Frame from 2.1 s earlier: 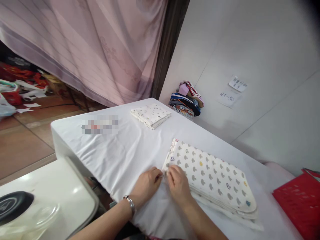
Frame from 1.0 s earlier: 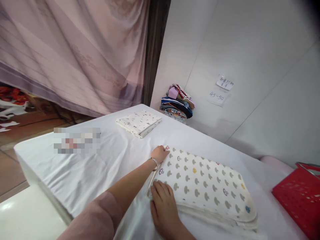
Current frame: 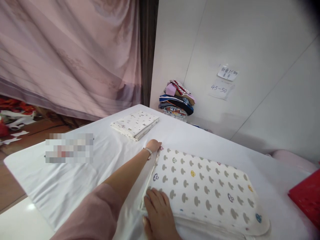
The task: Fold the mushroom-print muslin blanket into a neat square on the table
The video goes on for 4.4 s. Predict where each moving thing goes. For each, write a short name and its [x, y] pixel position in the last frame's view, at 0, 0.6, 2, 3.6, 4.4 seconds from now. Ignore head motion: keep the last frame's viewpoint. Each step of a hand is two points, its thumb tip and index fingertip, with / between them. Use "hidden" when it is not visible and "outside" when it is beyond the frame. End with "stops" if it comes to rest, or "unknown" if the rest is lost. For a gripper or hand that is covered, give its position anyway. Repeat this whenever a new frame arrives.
mushroom-print muslin blanket: [206, 190] [205, 189] [202, 187] [194, 185] [195, 188]
right hand: [146, 218]/[142, 199] [143, 217]/[143, 199] [147, 217]/[142, 200] [173, 228]/[175, 206] [253, 235]/[243, 229]

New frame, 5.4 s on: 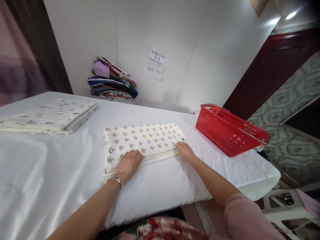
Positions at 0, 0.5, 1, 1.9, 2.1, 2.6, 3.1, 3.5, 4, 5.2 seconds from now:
mushroom-print muslin blanket: [145, 143] [146, 143] [146, 143] [145, 143] [145, 143] [144, 144] [144, 145] [143, 145] [143, 146] [153, 143]
left hand: [143, 157]/[141, 160] [144, 159]/[144, 160] [143, 157]/[143, 160] [144, 160]/[146, 159] [144, 160]/[146, 160] [143, 160]/[146, 159] [143, 160]/[145, 162] [144, 160]/[145, 163] [143, 160]/[144, 164] [130, 173]/[133, 169]
right hand: [178, 148]/[175, 148] [178, 151]/[174, 151] [177, 150]/[176, 152] [178, 152]/[174, 151] [180, 146]/[178, 149] [182, 142]/[180, 144] [174, 137]/[175, 133] [167, 129]/[168, 124] [165, 129]/[167, 124] [141, 154]/[138, 147]

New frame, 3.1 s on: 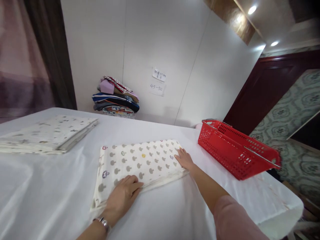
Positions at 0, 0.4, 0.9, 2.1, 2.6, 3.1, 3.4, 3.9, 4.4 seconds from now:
mushroom-print muslin blanket: [143, 165] [142, 165] [142, 167] [153, 164] [154, 165] [154, 164] [152, 165] [149, 164] [149, 164]
left hand: [141, 187]/[143, 190] [141, 187]/[143, 190] [141, 187]/[142, 192] [124, 207]/[128, 200] [105, 198]/[98, 209] [100, 200]/[96, 208] [105, 195]/[105, 187] [119, 192]/[119, 180] [119, 192]/[118, 181]
right hand: [176, 156]/[177, 151] [168, 147]/[170, 140] [166, 146]/[168, 140] [138, 179]/[136, 169] [129, 204]/[125, 190] [129, 205]/[124, 192] [128, 205]/[122, 192] [126, 206]/[122, 190] [136, 189]/[133, 175]

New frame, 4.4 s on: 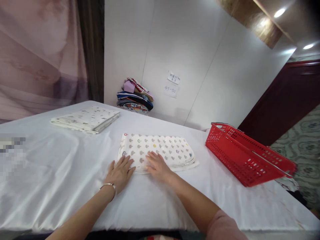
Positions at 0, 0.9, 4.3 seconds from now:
mushroom-print muslin blanket: [157, 152] [153, 155] [140, 152]
left hand: [133, 168]/[133, 161] [140, 144]/[134, 138] [126, 151]/[129, 149]
right hand: [147, 168]/[145, 157] [156, 142]/[158, 137] [129, 150]/[132, 152]

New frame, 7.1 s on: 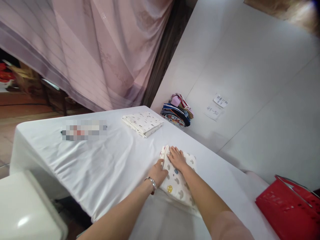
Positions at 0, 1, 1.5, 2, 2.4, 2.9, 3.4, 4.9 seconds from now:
mushroom-print muslin blanket: [178, 176] [181, 176] [202, 193] [208, 193] [208, 193] [208, 191] stops
left hand: [164, 172]/[163, 160] [165, 170]/[161, 163] [203, 231]/[198, 220] [179, 176]/[181, 168] [179, 172]/[181, 173] [179, 172]/[182, 174] [179, 170]/[181, 173] [179, 174]/[183, 174]
right hand: [169, 155]/[170, 148] [196, 183]/[202, 177] [222, 186]/[221, 175] [199, 191]/[195, 183] [190, 187]/[188, 182] [190, 178]/[186, 178] [192, 181]/[187, 180] [189, 180]/[185, 179]

